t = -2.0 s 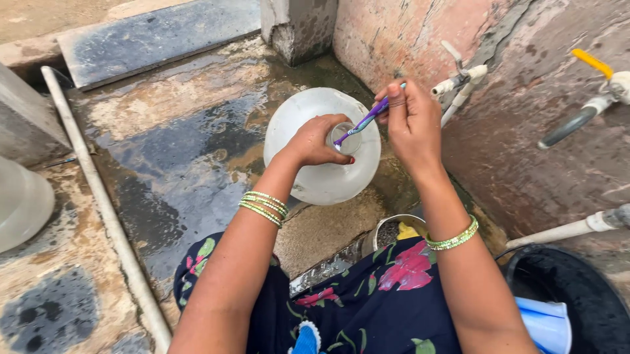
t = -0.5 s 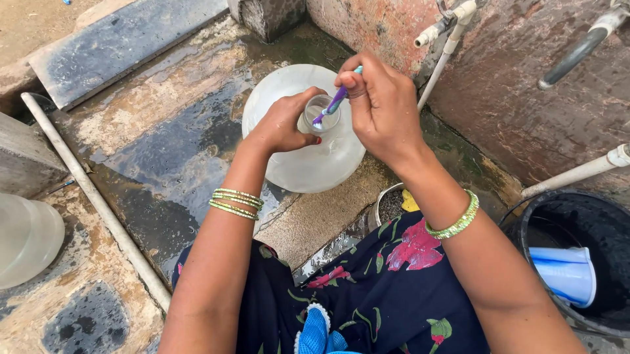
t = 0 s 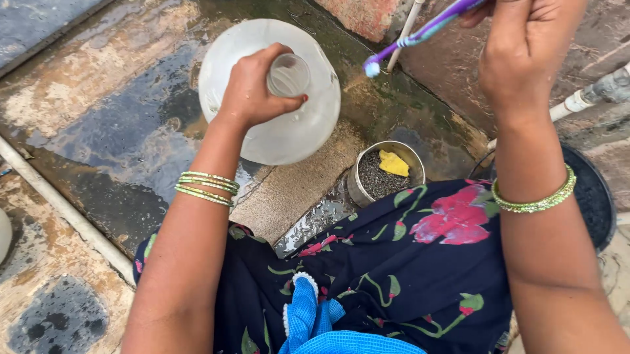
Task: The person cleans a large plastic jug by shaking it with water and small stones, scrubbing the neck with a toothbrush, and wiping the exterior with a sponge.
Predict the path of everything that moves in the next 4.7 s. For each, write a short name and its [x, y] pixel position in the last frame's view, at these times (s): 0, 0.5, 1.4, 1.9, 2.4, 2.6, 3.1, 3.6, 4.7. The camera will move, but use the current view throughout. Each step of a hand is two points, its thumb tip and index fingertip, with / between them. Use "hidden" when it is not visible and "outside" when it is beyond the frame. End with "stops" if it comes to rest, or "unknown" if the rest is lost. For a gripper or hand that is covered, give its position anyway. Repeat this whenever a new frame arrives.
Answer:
large translucent plastic jug: [270, 94] [265, 125] [267, 120] [260, 118] [259, 120] [261, 120] [257, 124] [240, 128] [196, 140]
purple toothbrush: [425, 32] [374, 179] stops
yellow sponge: [394, 163] [385, 166] outside [504, 72] [487, 54] [469, 27] outside [316, 33] [169, 69]
left hand: [304, 103]/[292, 57] [289, 77]/[265, 44] [274, 76]/[252, 44] [264, 72]/[240, 38] [266, 76]/[245, 41] [267, 77]/[246, 42] [265, 74]/[238, 45] [230, 65]/[211, 36] [143, 91]/[138, 87]
right hand: outside/[457, 16] [369, 154]/[373, 156] outside [540, 60]/[522, 56] [489, 51]/[478, 49] [465, 37]/[472, 27] outside [348, 3]/[312, 13] [179, 62]/[171, 58]

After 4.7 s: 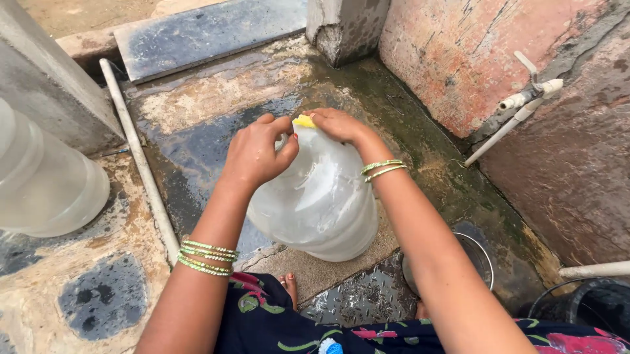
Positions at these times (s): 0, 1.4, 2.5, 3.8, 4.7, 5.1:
large translucent plastic jug: [315, 189] [308, 192] [306, 187] [286, 191] stops
yellow sponge: [305, 122] [330, 190] [394, 175] [349, 191] [336, 186] [374, 232]
left hand: [294, 140]/[290, 135] [285, 133]/[278, 132] [264, 134]/[259, 132] [236, 150]/[222, 144] [239, 147]/[224, 143] [234, 145]/[219, 142]
right hand: [313, 118]/[305, 112] [336, 202]/[331, 178] [398, 180]/[397, 164] [353, 183]/[352, 175] [345, 183]/[343, 168] [374, 225]/[358, 223]

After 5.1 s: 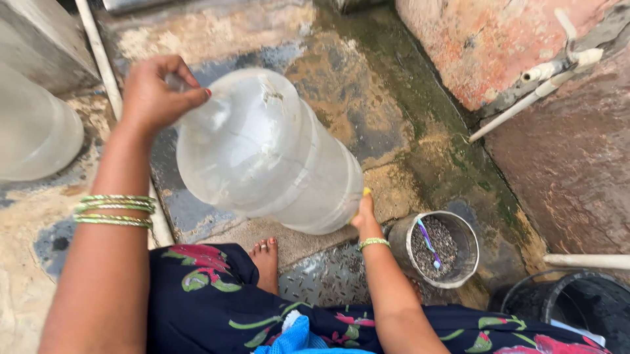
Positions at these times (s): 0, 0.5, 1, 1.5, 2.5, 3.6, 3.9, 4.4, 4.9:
large translucent plastic jug: [268, 151] [279, 146] [282, 142] [287, 136] [304, 140] [292, 136] [290, 135] [278, 134] [268, 136]
yellow sponge: [366, 193] [365, 159] [360, 166] [316, 168] [276, 107] [351, 120] [314, 164] [359, 140] [370, 149]
left hand: [205, 94]/[188, 89] [216, 92]/[198, 88] [217, 93]/[199, 88] [225, 85]/[211, 82] [253, 54]/[247, 65] [245, 74]/[239, 71] [236, 74]/[232, 71] [207, 79]/[202, 77] [171, 93]/[172, 93]
right hand: [367, 186]/[350, 183] [363, 166]/[368, 156] [359, 160]/[366, 152] [309, 177]/[328, 147] [258, 128]/[273, 89] [349, 129]/[353, 109] [307, 175]/[327, 141] [358, 143]/[360, 135] [369, 152]/[372, 146]

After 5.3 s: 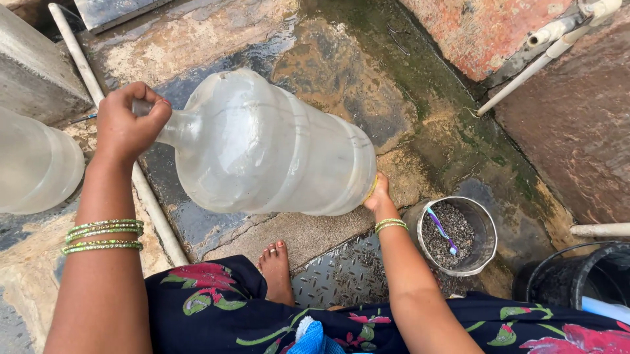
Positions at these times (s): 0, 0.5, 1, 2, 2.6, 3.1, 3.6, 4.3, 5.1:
large translucent plastic jug: [268, 146] [273, 147] [282, 147] [281, 149] [278, 138] [280, 140] [279, 135] [305, 149] [294, 142]
yellow sponge: [372, 188] [340, 135] [376, 150] [376, 169] [347, 115] [328, 132] [310, 137] [294, 66] [264, 168]
left hand: [166, 109]/[160, 111] [174, 108]/[170, 113] [191, 102]/[181, 104] [181, 104]/[171, 106] [199, 105]/[185, 97] [206, 105]/[193, 100] [213, 99]/[199, 95] [273, 85]/[256, 76] [244, 84]/[239, 80]
right hand: [378, 169]/[360, 167] [347, 147]/[352, 134] [377, 150]/[380, 142] [371, 168]/[385, 167] [351, 127]/[353, 114] [325, 156]/[328, 125] [282, 174]/[304, 133] [297, 83]/[296, 56] [254, 209]/[252, 167]

